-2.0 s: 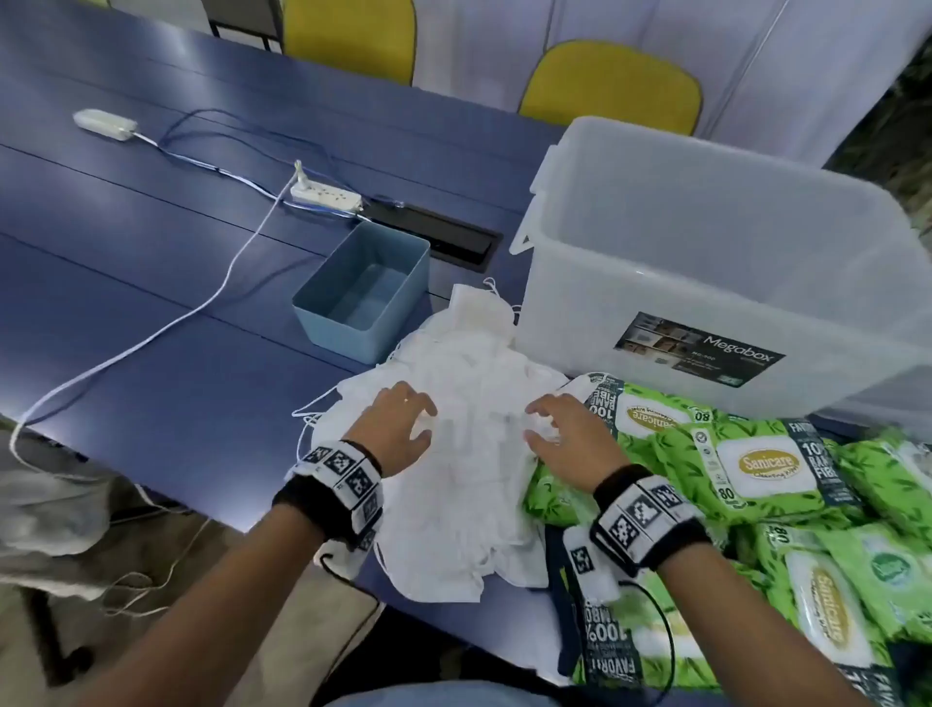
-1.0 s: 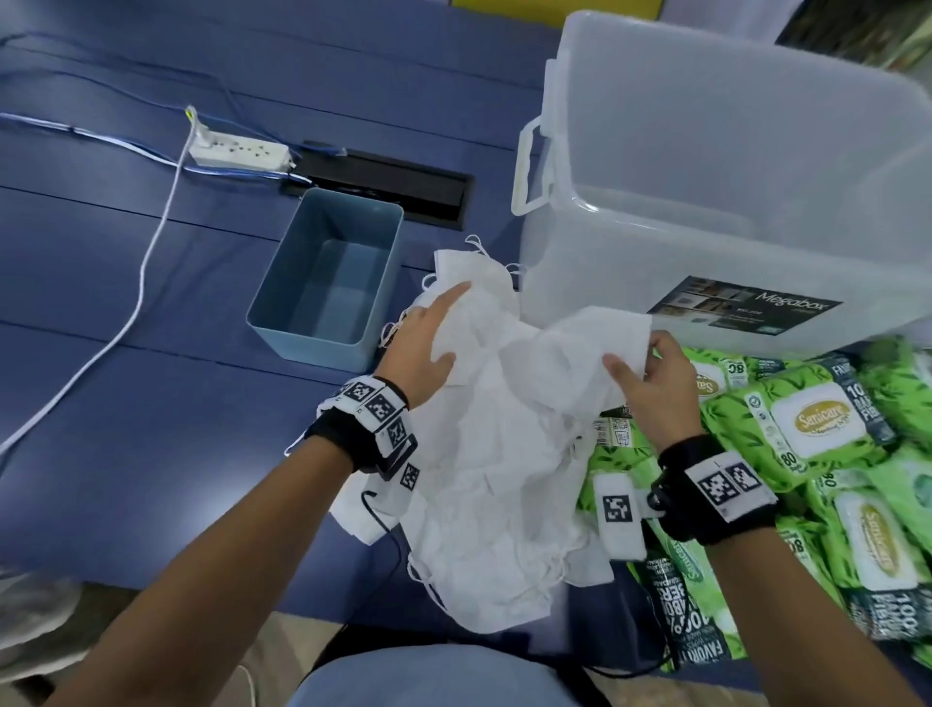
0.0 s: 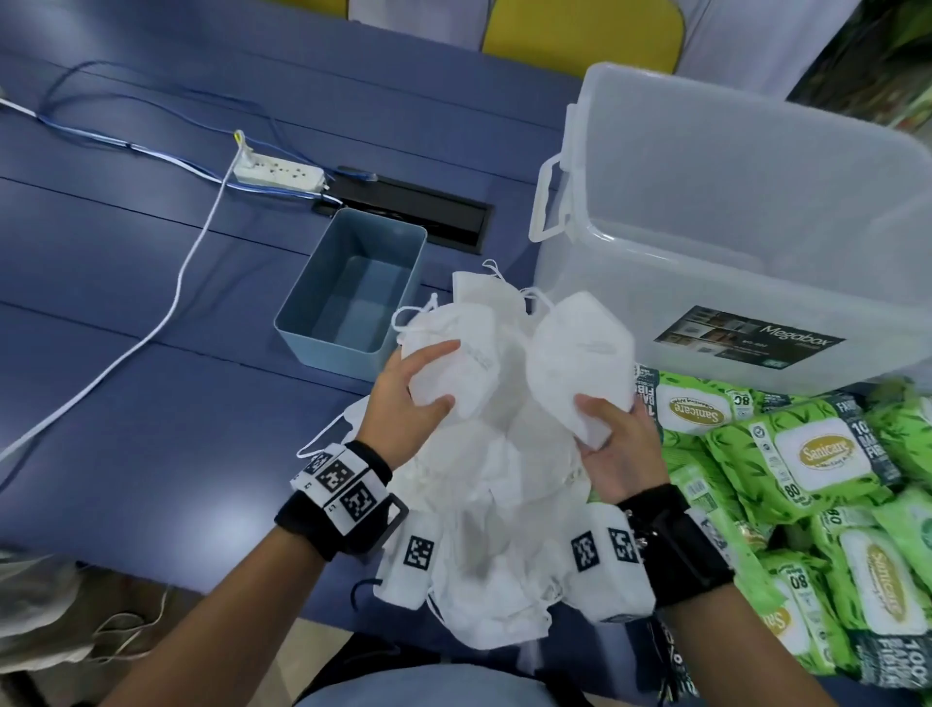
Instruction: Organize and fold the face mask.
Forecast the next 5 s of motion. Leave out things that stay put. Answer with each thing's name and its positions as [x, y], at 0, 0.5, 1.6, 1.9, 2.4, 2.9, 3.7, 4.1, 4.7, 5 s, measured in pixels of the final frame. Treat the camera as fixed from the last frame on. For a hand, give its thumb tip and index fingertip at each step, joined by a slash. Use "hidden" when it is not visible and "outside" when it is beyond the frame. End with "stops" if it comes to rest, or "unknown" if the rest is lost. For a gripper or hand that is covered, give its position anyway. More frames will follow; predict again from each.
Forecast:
stack of white face masks: [451, 357] [464, 400] [366, 459] [375, 458] [398, 436] [470, 412] [530, 433] [524, 454] [535, 418] [542, 421]
white face mask: hidden hidden hidden hidden hidden hidden [552, 399] [585, 384] [556, 400] [573, 401]
left hand: [452, 398]/[460, 341] [450, 437]/[443, 360] [355, 448]/[338, 432] [363, 445]/[347, 430] [392, 439]/[378, 381] [463, 391]/[459, 382] [486, 387]/[481, 412] [501, 422]/[502, 415] [511, 403]/[510, 392] [524, 407]/[510, 408]
right hand: [571, 400]/[587, 369] [475, 416]/[515, 383] [474, 421]/[527, 353] [525, 396]/[553, 367] [489, 397]/[503, 390] [517, 442]/[483, 420] [598, 377]/[608, 380] [650, 363]/[640, 357] [591, 482]/[565, 460] [583, 425]/[621, 401]

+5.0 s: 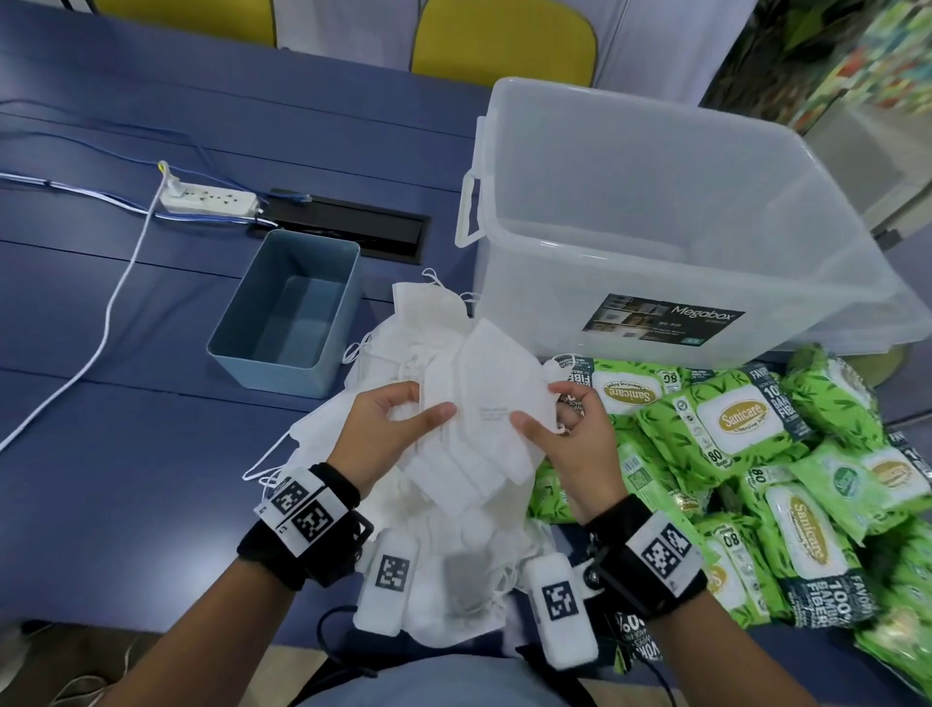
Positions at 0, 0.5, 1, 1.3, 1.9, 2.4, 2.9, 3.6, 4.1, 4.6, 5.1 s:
stack of white face masks: [473, 415] [443, 427] [437, 404] [453, 412] [500, 399] [598, 381] [482, 409] [463, 400] [472, 418] stops
white face mask: [502, 394] [521, 405] [574, 403] [572, 351] [513, 374] hidden hidden hidden hidden hidden hidden
left hand: [450, 403]/[443, 406] [439, 376]/[422, 419] [411, 389]/[416, 404] [422, 396]/[419, 426] [464, 406]/[478, 408] [403, 358]/[440, 359] [461, 419]/[460, 403] [471, 420]/[404, 328] [451, 450]/[450, 385] [466, 433]/[428, 362] [463, 448]/[394, 371]
right hand: [513, 415]/[546, 389] [541, 423]/[546, 427] [595, 402]/[593, 388] [588, 387]/[590, 372] [506, 422]/[532, 387] [605, 395]/[608, 364] [535, 405]/[561, 366] [471, 444]/[489, 398] [491, 455]/[489, 398] [488, 452]/[501, 384] [490, 441]/[503, 407]

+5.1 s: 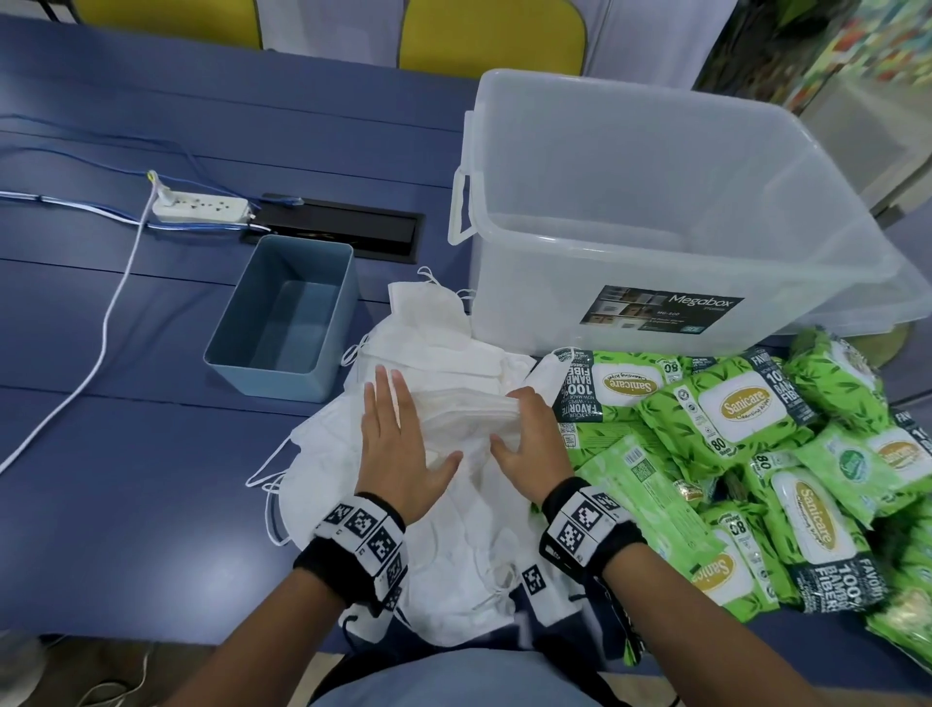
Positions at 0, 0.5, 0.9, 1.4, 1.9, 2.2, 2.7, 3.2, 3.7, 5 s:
stack of white face masks: [466, 415] [475, 400] [481, 405] [401, 391] [245, 454] [248, 502] [306, 485] [432, 462] [454, 471] [363, 443]
white face mask: hidden hidden hidden hidden hidden hidden [510, 427] [534, 415] [515, 384] hidden
left hand: [464, 447]/[392, 373] [452, 421]/[441, 361] [441, 418]/[445, 402] [401, 377]/[384, 364] [220, 431]/[222, 434] [221, 480]/[221, 486] [288, 465]/[286, 461] [429, 433]/[418, 416] [455, 446]/[444, 412] [335, 418]/[333, 410]
right hand: [492, 438]/[503, 404] [501, 421]/[503, 370] [498, 416]/[507, 402] [411, 423]/[421, 406] [437, 615]/[402, 494] [418, 532]/[399, 478] [518, 392]/[508, 379] [578, 371]/[562, 359] [552, 381]/[550, 374] [430, 479]/[389, 465]

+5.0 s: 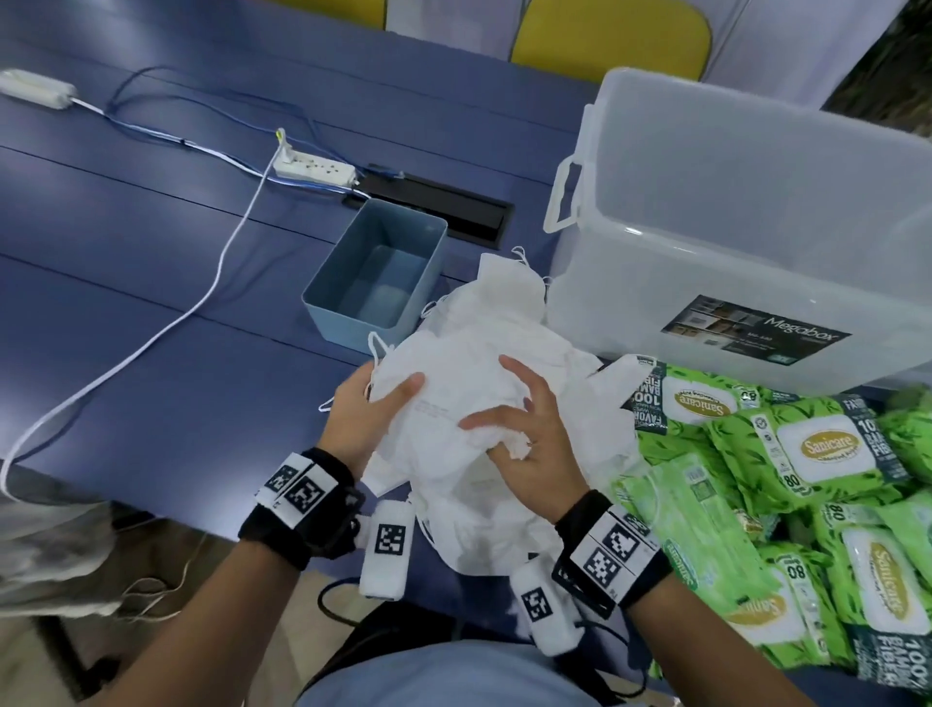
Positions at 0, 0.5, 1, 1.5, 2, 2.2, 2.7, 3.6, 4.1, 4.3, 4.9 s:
stack of white face masks: [437, 401] [426, 405] [477, 397] [398, 358] [398, 367] [408, 359] [532, 395] [530, 365] [561, 405] [549, 406] [534, 386]
small bunch of white face masks: hidden hidden hidden hidden [519, 432] [581, 381] [608, 366] [671, 368] [640, 358] [634, 372] [627, 399]
left hand: [416, 372]/[414, 366] [404, 362]/[410, 361] [461, 332]/[469, 346] [396, 348]/[377, 333] [393, 357]/[373, 345] [402, 349]/[384, 337] [533, 355]/[549, 344] [501, 353]/[520, 327] [545, 397]/[554, 360] [543, 386]/[547, 363] [518, 332]/[535, 347]
right hand: [495, 446]/[461, 424] [553, 373]/[588, 355] [482, 411]/[502, 401] [478, 572]/[475, 471] [541, 423]/[539, 409] [621, 372]/[619, 386] [648, 360]/[668, 352] [708, 377]/[748, 333] [632, 397]/[622, 351] [621, 392]/[617, 362] [674, 374]/[657, 400]

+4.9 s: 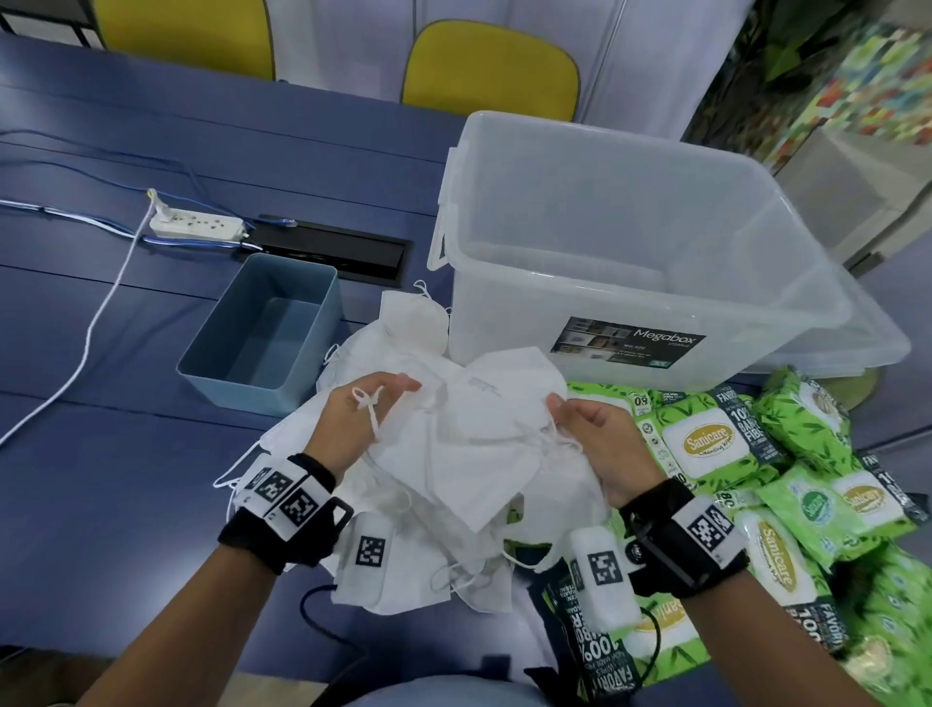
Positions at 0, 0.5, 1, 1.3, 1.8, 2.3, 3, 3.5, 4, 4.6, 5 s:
stack of white face masks: [422, 430] [435, 455] [411, 390] [416, 409] [425, 437] [438, 425] [453, 437] [437, 407] [426, 387] [436, 389] [431, 411]
small bunch of white face masks: [510, 430] [493, 469] [537, 460] [563, 402] [509, 402] [481, 454] [535, 434] [581, 418] [551, 368] [497, 400] [564, 404]
left hand: [400, 377]/[418, 391] [441, 412]/[433, 385] [377, 377]/[381, 345] [395, 386]/[383, 362] [402, 390]/[401, 383] [406, 391]/[408, 371] [431, 394]/[449, 412] [403, 378]/[394, 404] [399, 373]/[390, 395] [408, 372]/[423, 371] [400, 381]/[390, 403]
right hand: [547, 401]/[538, 426] [496, 448]/[507, 456] [567, 449]/[578, 418] [599, 409]/[613, 384] [541, 414]/[559, 390] [513, 449]/[529, 429] [450, 487]/[443, 466] [649, 402]/[624, 360] [560, 392]/[598, 333] [531, 441]/[491, 429] [587, 397]/[592, 357]

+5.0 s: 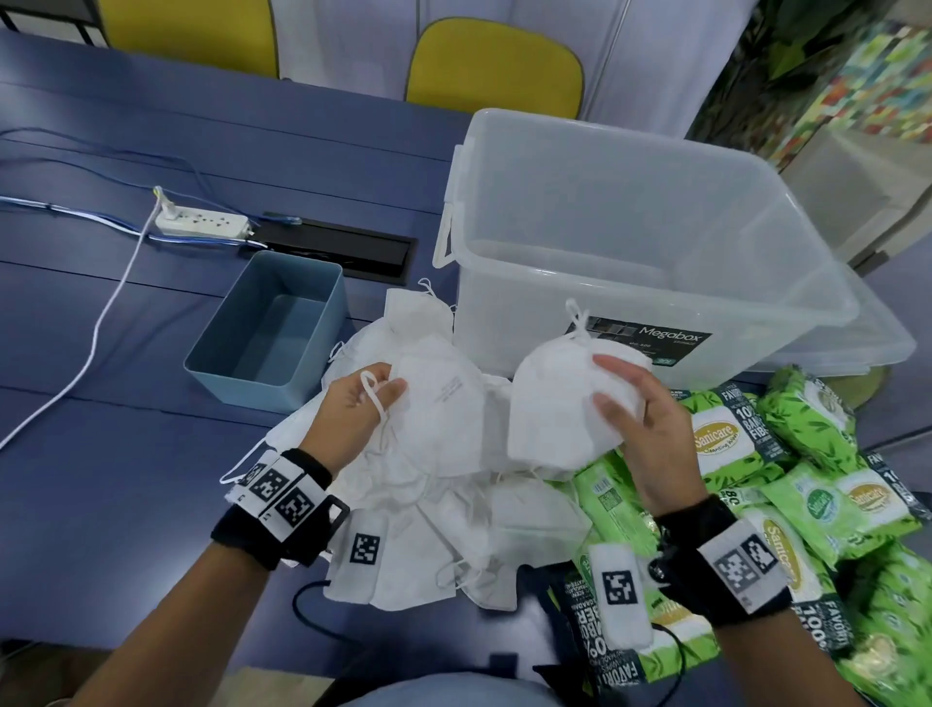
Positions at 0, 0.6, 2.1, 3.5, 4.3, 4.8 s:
stack of white face masks: [437, 408] [463, 446] [414, 403] [257, 389] [399, 431] [428, 436]
loose bunch of white face masks: hidden hidden hidden [438, 404] [560, 341] [553, 363]
left hand: [406, 378]/[396, 400] [435, 397]/[434, 392] [404, 424]/[369, 361] [254, 379]/[246, 359] [373, 444]/[411, 406] [414, 446]/[434, 398]
right hand: [594, 394]/[598, 354] [486, 453]/[512, 437] [422, 429]/[437, 382] [471, 398]/[470, 362] [569, 326]/[565, 343] [546, 399]/[545, 367]

